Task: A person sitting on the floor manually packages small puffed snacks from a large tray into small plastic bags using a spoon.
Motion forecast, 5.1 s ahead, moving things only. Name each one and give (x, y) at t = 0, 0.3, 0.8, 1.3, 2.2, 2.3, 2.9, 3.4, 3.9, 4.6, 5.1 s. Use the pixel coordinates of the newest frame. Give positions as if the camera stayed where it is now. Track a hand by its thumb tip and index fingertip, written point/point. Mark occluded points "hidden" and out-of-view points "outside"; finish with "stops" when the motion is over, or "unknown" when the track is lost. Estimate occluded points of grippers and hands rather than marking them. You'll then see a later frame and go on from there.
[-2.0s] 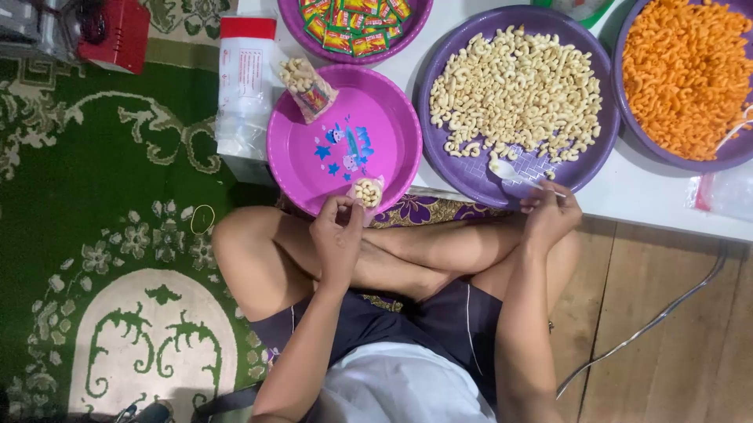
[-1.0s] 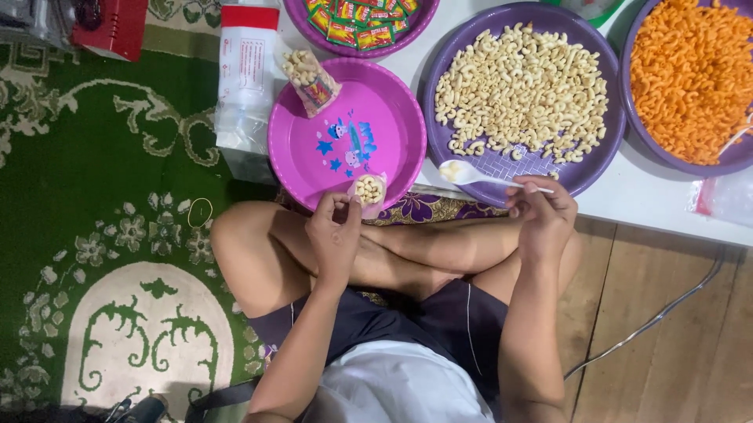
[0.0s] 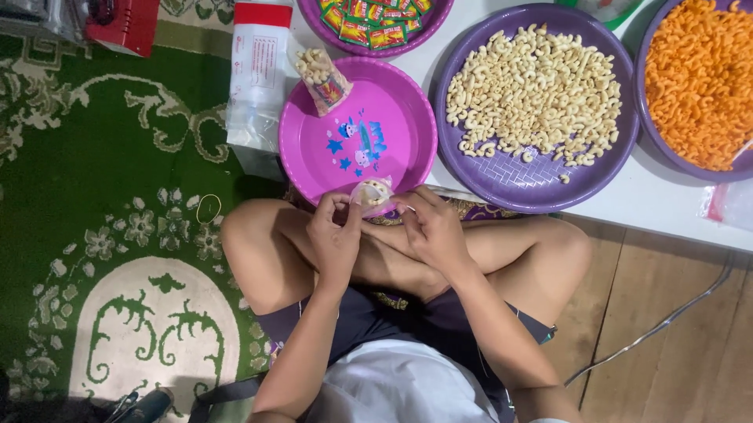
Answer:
white plastic spoon: (386, 201) (385, 194) (384, 200) (387, 201) (384, 201) (383, 203) (387, 198) (388, 199) (422, 206) (550, 139) (554, 135)
right hand: (402, 207)/(389, 204) (400, 204)/(388, 201) (400, 211)/(388, 207) (410, 211)/(396, 204) (400, 211)/(390, 206) (400, 212)/(389, 208) (401, 209)/(394, 204) (401, 213)/(394, 205) (453, 225)/(438, 218) (561, 141)/(557, 138) (564, 146)/(560, 137)

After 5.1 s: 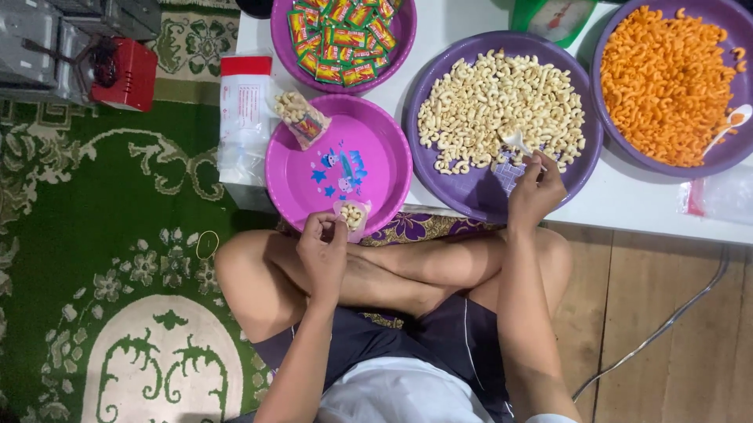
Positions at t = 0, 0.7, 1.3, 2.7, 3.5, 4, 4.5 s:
white plastic spoon: (528, 152) (535, 157) (488, 191) (365, 223) (371, 228) (518, 212) (503, 146)
right hand: (538, 161)/(534, 152) (558, 170)/(549, 164) (536, 200)/(518, 198) (374, 233)/(369, 228) (391, 238)/(378, 236) (550, 215)/(536, 218) (513, 145)/(507, 142)

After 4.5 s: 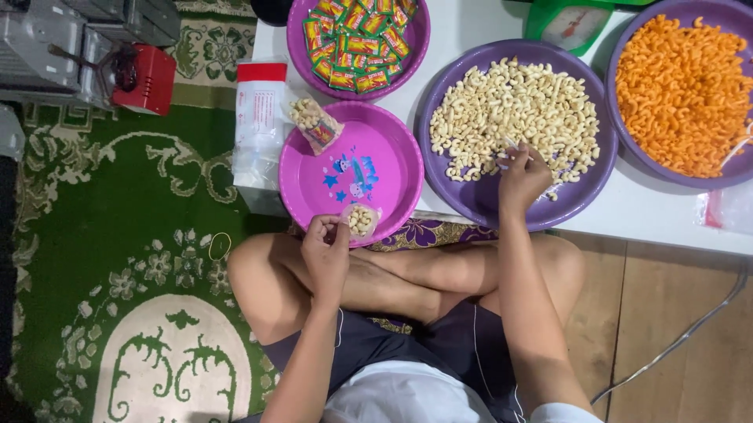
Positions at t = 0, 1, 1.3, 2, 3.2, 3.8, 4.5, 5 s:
white plastic spoon: (515, 150) (524, 173) (524, 173) (464, 195) (371, 226) (365, 227) (357, 227) (516, 204)
right hand: (525, 149)/(519, 146) (544, 184)/(535, 179) (550, 186)/(541, 181) (504, 204)/(492, 202) (376, 240)/(368, 235) (375, 240)/(364, 238) (371, 240)/(361, 239) (538, 219)/(530, 214)

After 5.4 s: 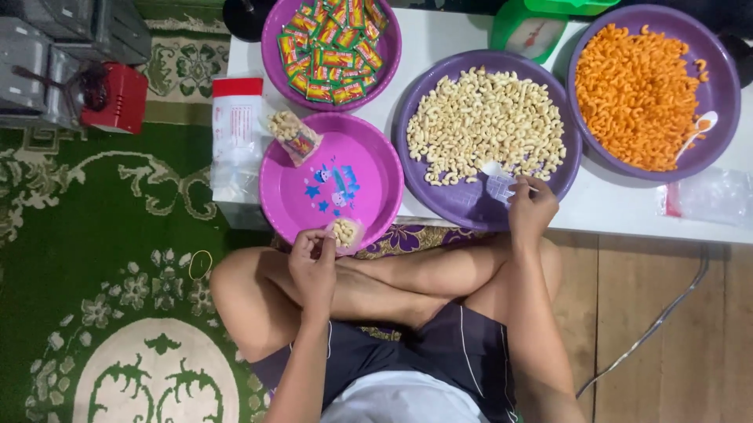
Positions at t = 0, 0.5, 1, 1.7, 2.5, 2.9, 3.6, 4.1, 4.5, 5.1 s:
white plastic spoon: (507, 177) (512, 175) (510, 180) (357, 237) (414, 231) (492, 195) (488, 188) stops
right hand: (523, 184)/(517, 181) (529, 186)/(523, 179) (533, 191)/(528, 186) (378, 250)/(363, 246) (443, 243)/(429, 239) (504, 203)/(497, 199) (508, 201)/(500, 194) (504, 200)/(497, 192) (507, 199)/(501, 192) (510, 203)/(504, 194)

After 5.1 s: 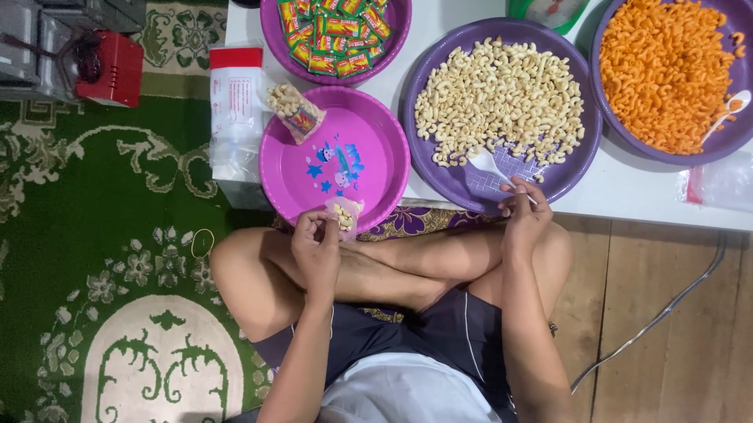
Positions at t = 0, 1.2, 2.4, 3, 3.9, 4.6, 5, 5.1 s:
white plastic spoon: (499, 173) (374, 225) (345, 212) stops
left hand: (335, 219)/(333, 217) (330, 218)/(328, 217) (322, 219)/(320, 216) stops
right hand: (521, 188)/(515, 179) (396, 232)/(383, 229) (361, 222)/(348, 219) (366, 218)/(353, 216) (360, 218)/(349, 216) (356, 218)/(350, 213) (360, 218)/(350, 218) (363, 219)/(353, 220)

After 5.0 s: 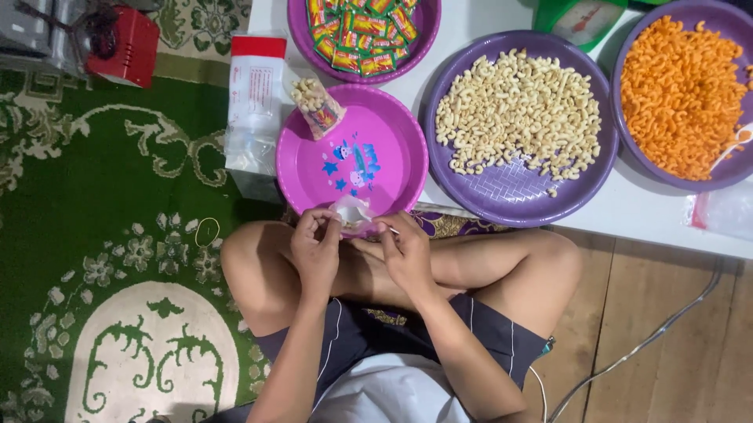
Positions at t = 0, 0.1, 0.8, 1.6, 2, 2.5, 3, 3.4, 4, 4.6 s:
white plastic spoon: (368, 219) (370, 221) (365, 212) (419, 233) (520, 209) (497, 200) (498, 212) stops
small clear plastic bag of pale puffed snacks: (351, 216) (354, 217) (349, 211) (352, 217) (353, 215) (350, 214) (350, 214) (345, 217) (410, 274) (421, 318)
left hand: (337, 220)/(337, 216) (338, 220)/(337, 217) (338, 217)/(337, 214) (343, 222)/(341, 217) (346, 217)/(343, 213) (341, 220)/(337, 215) (340, 219)/(338, 215) (337, 219)/(336, 210) (406, 274)/(403, 270) (414, 339)/(412, 342)
right hand: (380, 226)/(371, 225) (384, 226)/(374, 227) (372, 227)/(363, 222) (442, 242)/(429, 241) (524, 221)/(521, 208) (496, 220)/(502, 213) (408, 229)/(410, 194) (362, 217)/(353, 213) (427, 260)/(413, 258) (418, 328)/(441, 292)

